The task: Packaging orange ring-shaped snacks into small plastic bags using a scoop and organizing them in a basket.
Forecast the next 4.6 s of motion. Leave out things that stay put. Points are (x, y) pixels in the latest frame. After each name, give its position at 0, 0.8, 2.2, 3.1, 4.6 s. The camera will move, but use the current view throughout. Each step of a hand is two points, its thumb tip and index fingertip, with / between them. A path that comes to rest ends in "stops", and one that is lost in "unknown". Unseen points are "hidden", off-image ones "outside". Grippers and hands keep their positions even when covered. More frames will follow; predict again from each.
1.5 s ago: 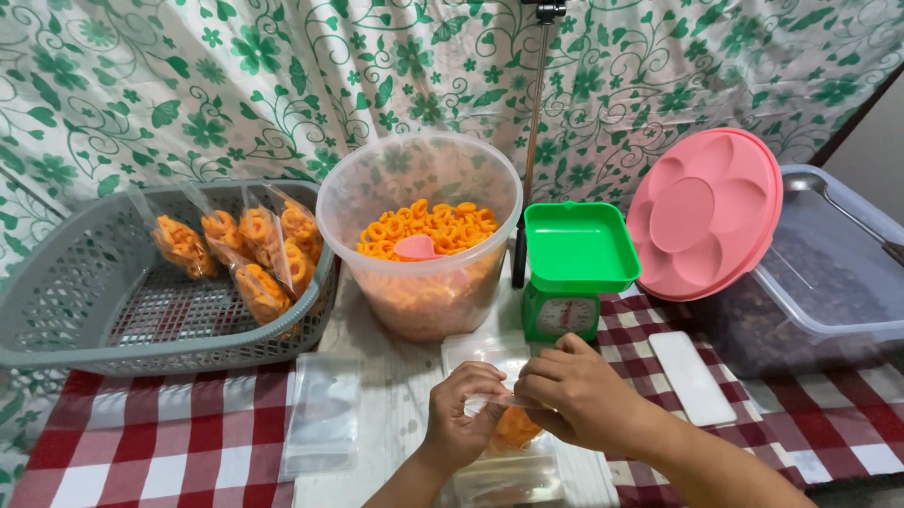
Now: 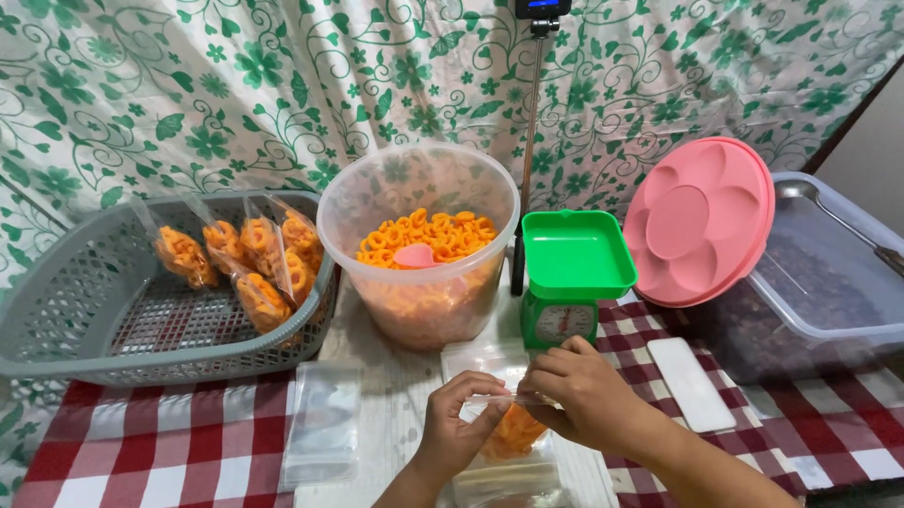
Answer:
right hand: (521, 399)/(529, 393) (523, 398)/(530, 395) (536, 410)/(538, 399) (522, 402)/(526, 397) (520, 404)/(523, 393)

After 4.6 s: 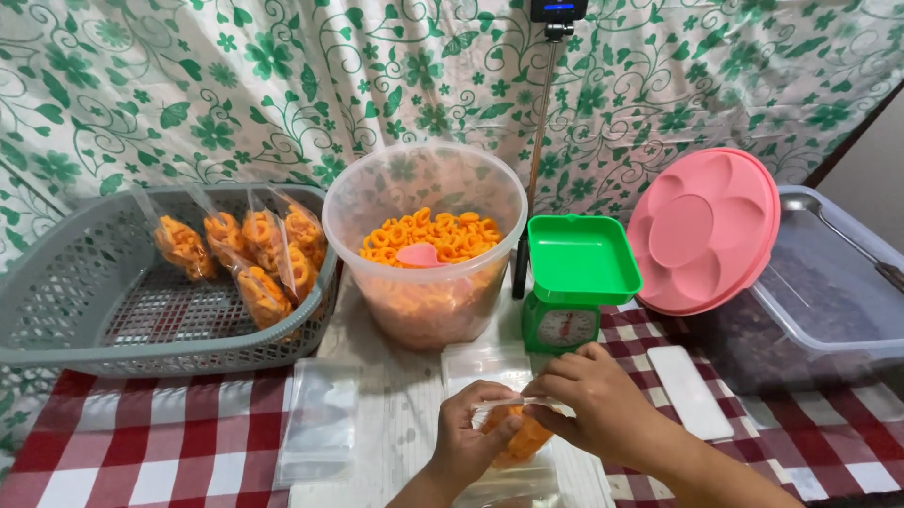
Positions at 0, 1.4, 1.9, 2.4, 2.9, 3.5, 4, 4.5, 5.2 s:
left hand: (519, 415)/(516, 401) (481, 423)/(503, 414) stops
right hand: (524, 408)/(527, 397) (551, 421)/(566, 420) (551, 422)/(563, 418) (552, 420)/(565, 418) (552, 421)/(564, 418) (553, 424)/(561, 420) (555, 425)/(564, 423) (561, 421)/(570, 420) (561, 424)/(573, 420)

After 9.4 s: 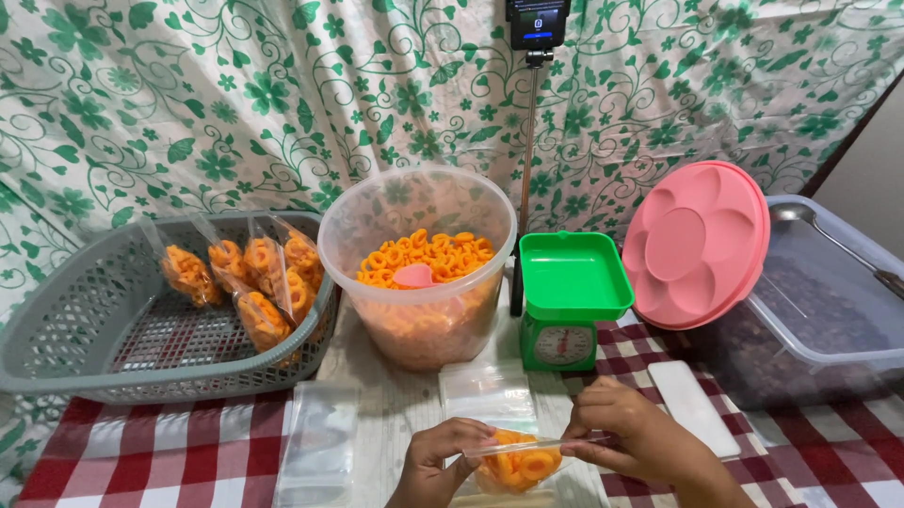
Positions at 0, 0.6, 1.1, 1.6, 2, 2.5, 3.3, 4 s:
clear zip bag filled with orange snack rings: (518, 461) (517, 455) (510, 448) (446, 450) (323, 356) (129, 268) (235, 302) (242, 304)
left hand: (481, 452)/(498, 445) (482, 438)/(495, 433) (499, 470)/(490, 415) (436, 499)/(443, 444) outside/(334, 476) outside outside outside
right hand: (560, 452)/(572, 448) (559, 436)/(568, 432) (532, 427)/(538, 418) (440, 410)/(450, 404) (343, 273)/(339, 279) (150, 222)/(162, 230) (230, 258)/(229, 258) (228, 269)/(205, 231)

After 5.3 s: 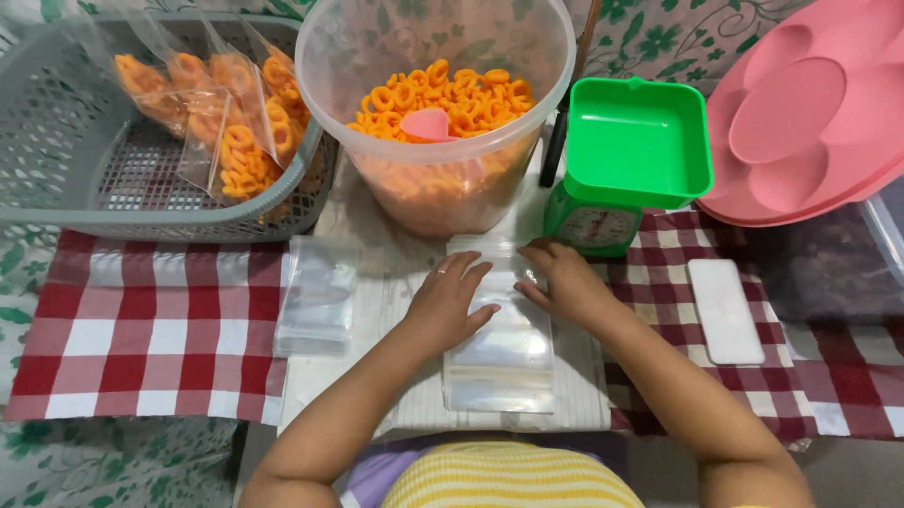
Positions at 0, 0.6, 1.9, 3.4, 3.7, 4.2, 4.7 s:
left hand: (493, 307)/(488, 265) (485, 302)/(477, 251) (491, 305)/(476, 253) (491, 306)/(483, 251) (492, 305)/(482, 252) stops

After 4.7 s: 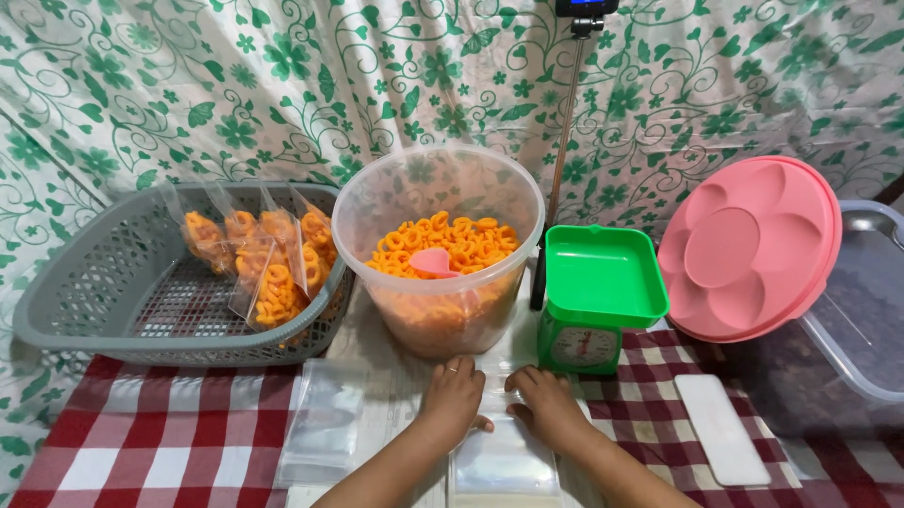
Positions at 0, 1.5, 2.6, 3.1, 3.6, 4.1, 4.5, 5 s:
empty clear zip bag: (503, 446) (500, 450) (491, 412) (472, 396) (478, 393) (481, 391) (475, 383) (470, 379)
left hand: (494, 429)/(475, 382) (488, 452)/(483, 399) (509, 449)/(490, 426) (498, 457)/(479, 435) (495, 460)/(481, 437) (505, 440)/(489, 432) (493, 431)/(491, 429) (488, 436)/(491, 432)
right hand: (513, 407)/(509, 391) (521, 407)/(522, 404) (500, 452)/(494, 416) (489, 469)/(482, 421) (489, 472)/(487, 418) (503, 459)/(490, 415) (511, 441)/(492, 413) (506, 425)/(493, 401)

